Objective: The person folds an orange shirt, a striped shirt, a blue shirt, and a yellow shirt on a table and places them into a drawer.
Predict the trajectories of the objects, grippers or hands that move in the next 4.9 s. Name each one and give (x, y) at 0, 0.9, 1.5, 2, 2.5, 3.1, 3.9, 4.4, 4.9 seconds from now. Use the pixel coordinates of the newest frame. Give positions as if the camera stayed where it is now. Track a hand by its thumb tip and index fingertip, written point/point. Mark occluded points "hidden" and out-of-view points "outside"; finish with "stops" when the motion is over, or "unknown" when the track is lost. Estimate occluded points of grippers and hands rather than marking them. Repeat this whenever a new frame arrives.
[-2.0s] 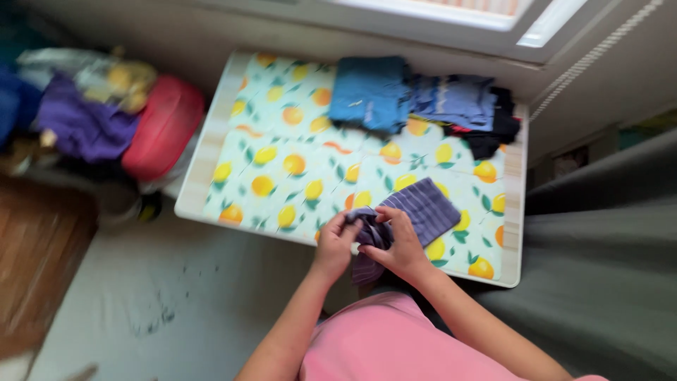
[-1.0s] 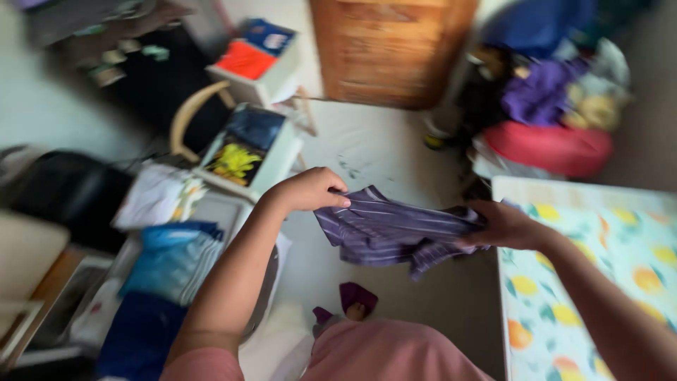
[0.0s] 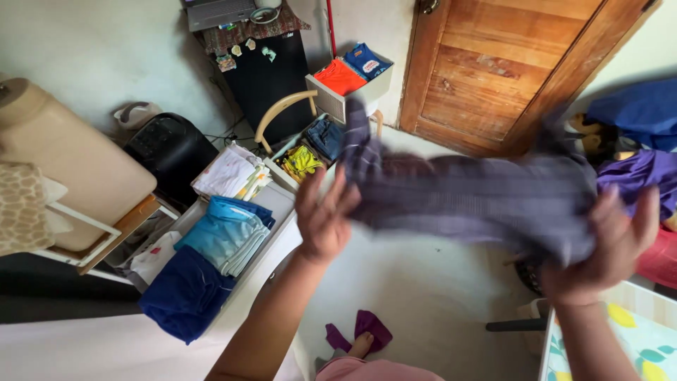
purple striped shirt: (465, 199) (414, 238) (471, 173) (432, 258) (415, 333) outside outside outside outside
left hand: (344, 206)/(354, 187) (349, 262)/(351, 259) (353, 213)/(355, 206) (360, 194)/(364, 188) (383, 265)/(382, 266) outside outside outside outside
right hand: (549, 233)/(544, 205) (483, 298)/(476, 292) (530, 246)/(535, 242) (553, 256)/(553, 251) outside/(481, 374) outside outside outside outside

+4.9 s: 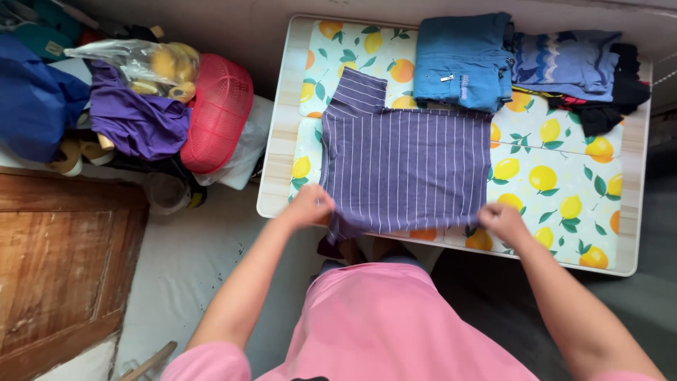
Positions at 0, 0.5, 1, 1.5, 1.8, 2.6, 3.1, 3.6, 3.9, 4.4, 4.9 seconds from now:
purple striped shirt: (406, 167) (409, 154) (404, 151) (406, 150) (402, 153) (399, 152) (401, 156) (398, 178) (396, 179) (390, 184) (393, 205)
left hand: (330, 203)/(326, 203) (320, 189)/(316, 179) (348, 184)/(351, 170) (350, 187)/(347, 170) (350, 198)/(337, 172) (326, 147)/(329, 142) (325, 207)/(331, 189) (310, 219)/(313, 213) (333, 136)/(324, 123) (320, 145)/(319, 141) (302, 192)/(306, 186)
right hand: (483, 213)/(480, 214) (486, 175)/(488, 174) (415, 195)/(416, 179) (390, 203)/(393, 178) (434, 200)/(455, 173) (360, 153)/(361, 144) (396, 206)/(388, 193) (469, 226)/(467, 219) (467, 154)/(472, 137) (472, 167)/(473, 161) (352, 203)/(352, 184)

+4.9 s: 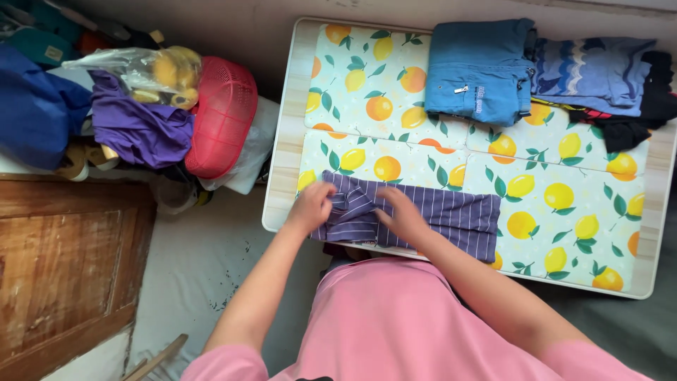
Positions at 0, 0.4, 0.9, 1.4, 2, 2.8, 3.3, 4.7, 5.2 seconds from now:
purple striped shirt: (421, 217) (417, 208) (416, 205) (398, 217) (420, 206) (449, 221) (472, 240) (454, 238) (456, 241)
left hand: (327, 200)/(332, 193) (341, 208)/(336, 188) (337, 181)/(328, 164) (348, 216)/(337, 188) (332, 181)/(332, 170) (383, 193)/(383, 193) (487, 215)/(476, 209) (438, 247)/(432, 219) (426, 233)/(410, 228)
right hand: (378, 212)/(379, 194) (362, 209)/(362, 200) (374, 185)/(381, 177) (453, 218)/(479, 191) (388, 232)/(394, 206) (397, 247)/(390, 236) (509, 265)/(503, 251) (471, 250)/(493, 224) (481, 239)/(492, 237)

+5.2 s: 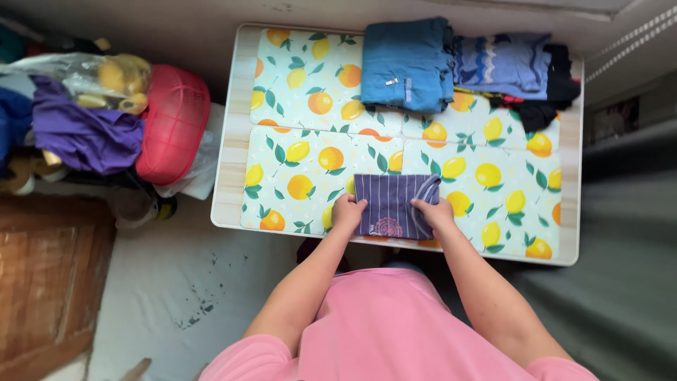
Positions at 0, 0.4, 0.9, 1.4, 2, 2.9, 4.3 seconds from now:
purple striped shirt: (395, 206) (405, 256) (360, 330) outside outside outside outside
left hand: (365, 202)/(352, 200) (367, 252)/(362, 247) (326, 337)/(321, 323) outside outside outside outside
right hand: (415, 200)/(428, 199) (430, 248)/(430, 234) (382, 301)/(386, 279) outside/(290, 358) outside outside outside

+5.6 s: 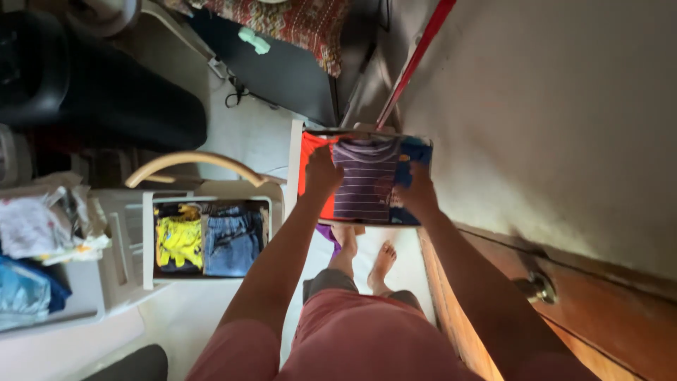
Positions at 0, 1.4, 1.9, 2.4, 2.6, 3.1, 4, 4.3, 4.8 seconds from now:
purple striped shirt: (364, 180) outside stops
left hand: (342, 166)/(333, 153) (330, 266)/(312, 235) outside outside outside outside outside outside outside
right hand: (396, 186)/(408, 163) (366, 245)/(362, 215) (293, 342)/(275, 334) outside outside outside outside outside outside

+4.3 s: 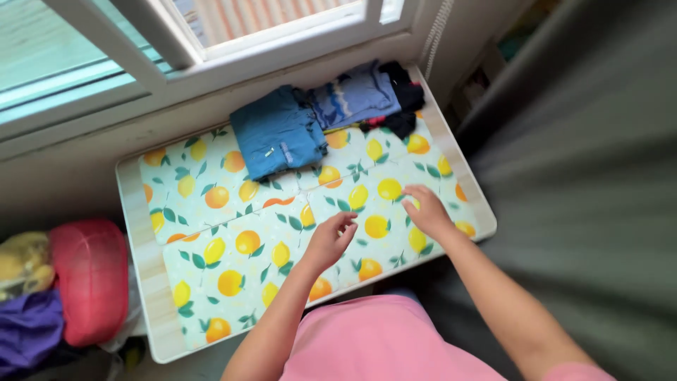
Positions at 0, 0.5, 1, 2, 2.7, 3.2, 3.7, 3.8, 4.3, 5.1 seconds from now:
light blue shirt with wave print: (354, 95) (375, 84) (451, 176) outside outside outside outside outside outside outside
left hand: (353, 233)/(352, 222) (361, 225)/(357, 219) (405, 234)/(394, 224) outside outside outside outside outside outside outside
right hand: (404, 207)/(403, 197) (407, 122)/(401, 112) (394, 223)/(392, 217) outside outside outside outside outside outside outside

